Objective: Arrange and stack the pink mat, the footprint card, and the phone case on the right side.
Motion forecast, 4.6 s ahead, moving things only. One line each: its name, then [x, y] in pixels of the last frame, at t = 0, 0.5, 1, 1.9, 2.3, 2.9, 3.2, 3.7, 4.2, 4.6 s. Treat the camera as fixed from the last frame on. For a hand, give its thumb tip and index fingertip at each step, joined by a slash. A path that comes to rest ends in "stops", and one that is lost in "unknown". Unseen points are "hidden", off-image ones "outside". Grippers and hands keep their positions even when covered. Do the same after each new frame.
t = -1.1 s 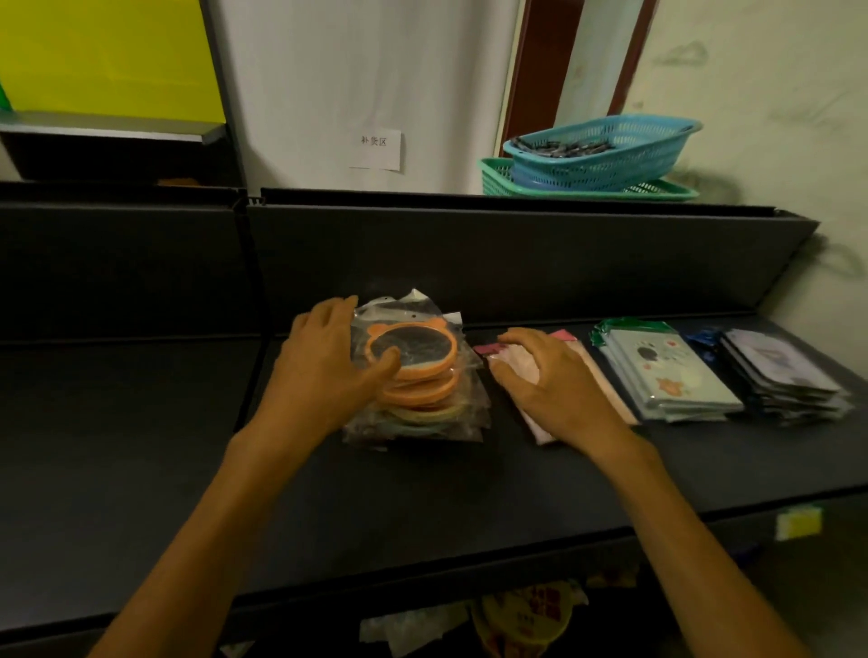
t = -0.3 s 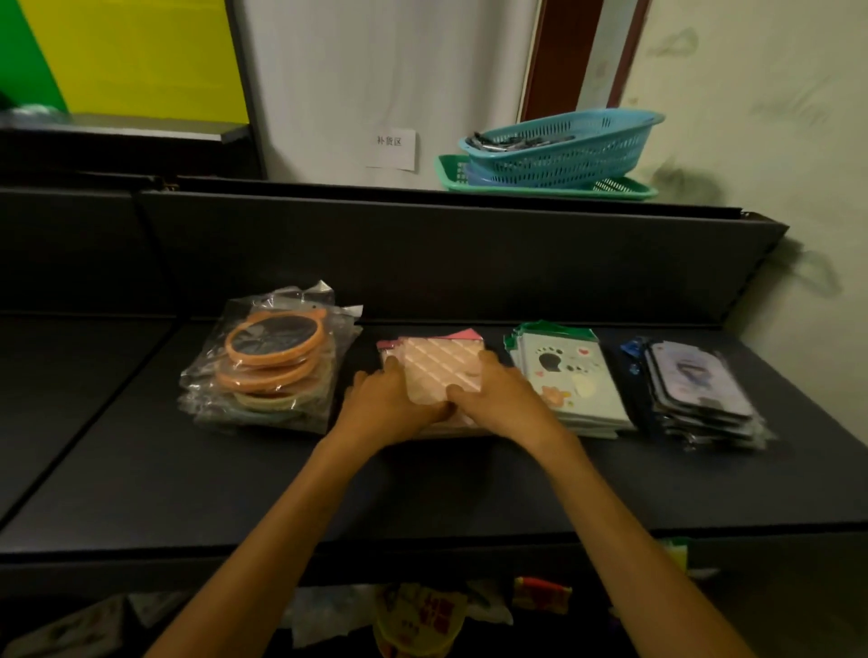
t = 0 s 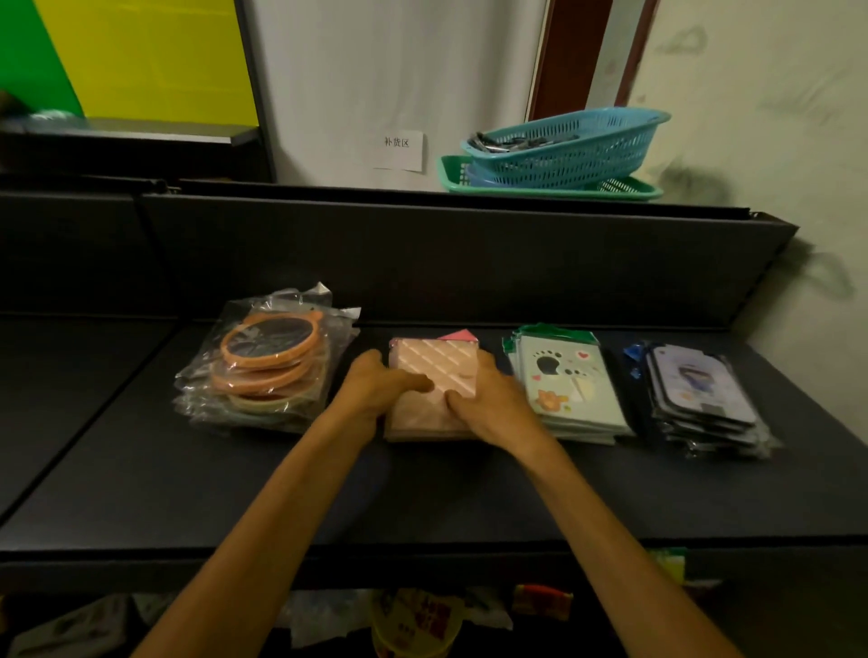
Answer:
pink quilted mat stack: [433, 388] [436, 377] [444, 346] [439, 354] [430, 381] [436, 389] stops
footprint card stack: [568, 383] [568, 383] [568, 383] [568, 383] [568, 383] [568, 383] [568, 383] [565, 380] [567, 375] [565, 350]
left hand: [432, 381]/[383, 354] [439, 374]/[394, 341] [439, 374]/[398, 301] [437, 377]/[401, 326] [425, 389]/[392, 367] [458, 378]/[430, 328] [533, 395]/[506, 348] [579, 389]/[533, 358] [587, 388]/[543, 375] [566, 376]/[535, 336]
right hand: [447, 388]/[469, 346] [447, 385]/[477, 342] [451, 367]/[478, 330] [455, 365]/[479, 346] [444, 380]/[470, 378] [512, 376]/[528, 343] [591, 382]/[607, 354] [580, 385]/[594, 347] [586, 379]/[596, 342] [580, 357]/[591, 340]

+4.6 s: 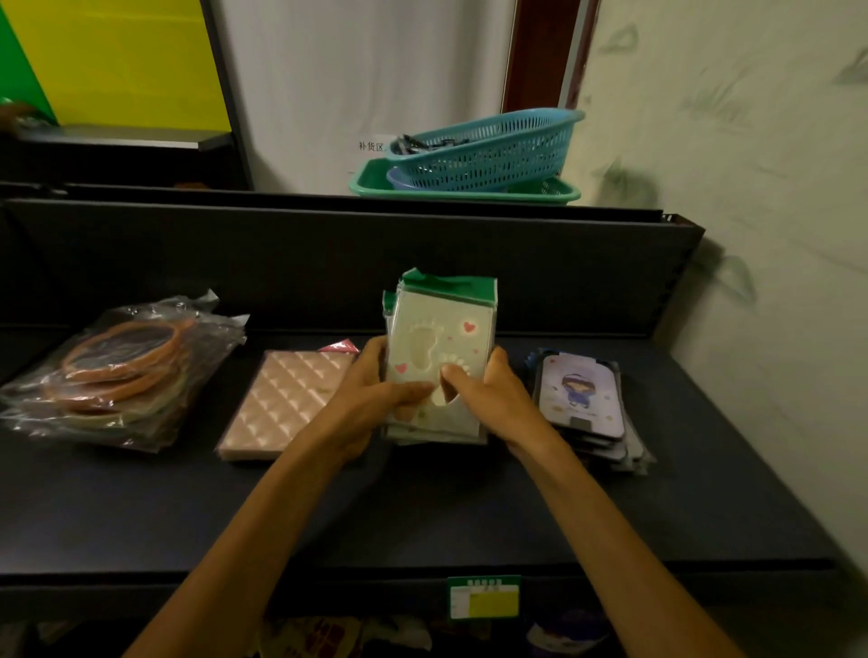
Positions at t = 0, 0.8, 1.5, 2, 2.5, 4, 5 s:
footprint card stack: [439, 360] [451, 350] [449, 347] [442, 378] [440, 391] [452, 397] [452, 397]
purple cartoon phone case stack: [582, 402] [582, 402] [582, 402] [582, 402] [582, 402] [599, 404] [638, 384]
left hand: [429, 388]/[407, 345] [446, 388]/[413, 305] [445, 382]/[413, 308] [450, 397]/[413, 371] [441, 402]/[409, 362] [601, 394]/[554, 391] [644, 421]/[583, 333]
right hand: [445, 367]/[469, 349] [462, 380]/[483, 318] [461, 370]/[489, 315] [446, 380]/[469, 369] [448, 375]/[472, 346] [616, 403]/[619, 385] [638, 410]/[667, 348]

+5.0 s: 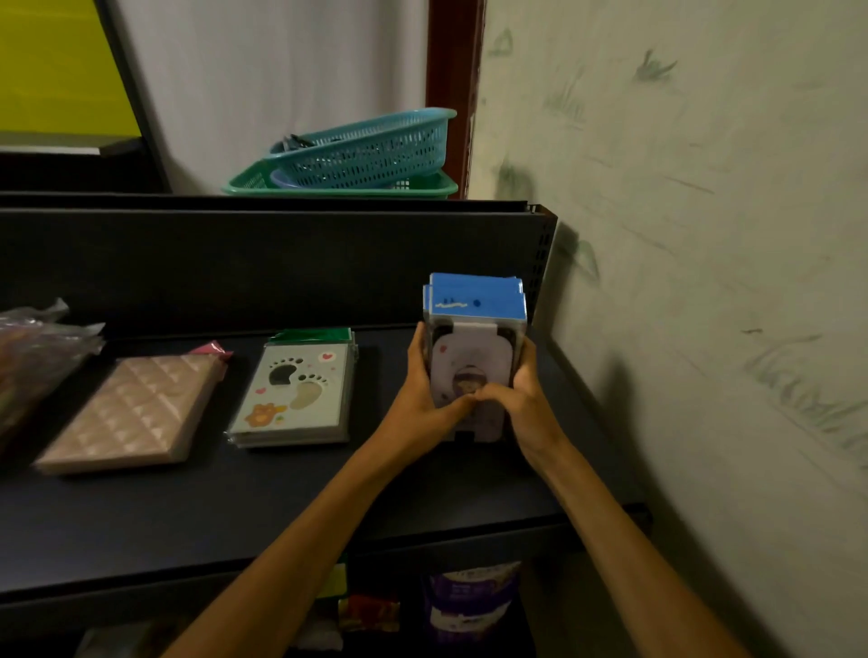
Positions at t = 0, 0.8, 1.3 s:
left hand: [479, 395]/[427, 317] [481, 388]/[440, 321] [473, 382]/[448, 331]
right hand: [472, 385]/[499, 325] [477, 384]/[498, 333] [485, 372]/[487, 350]

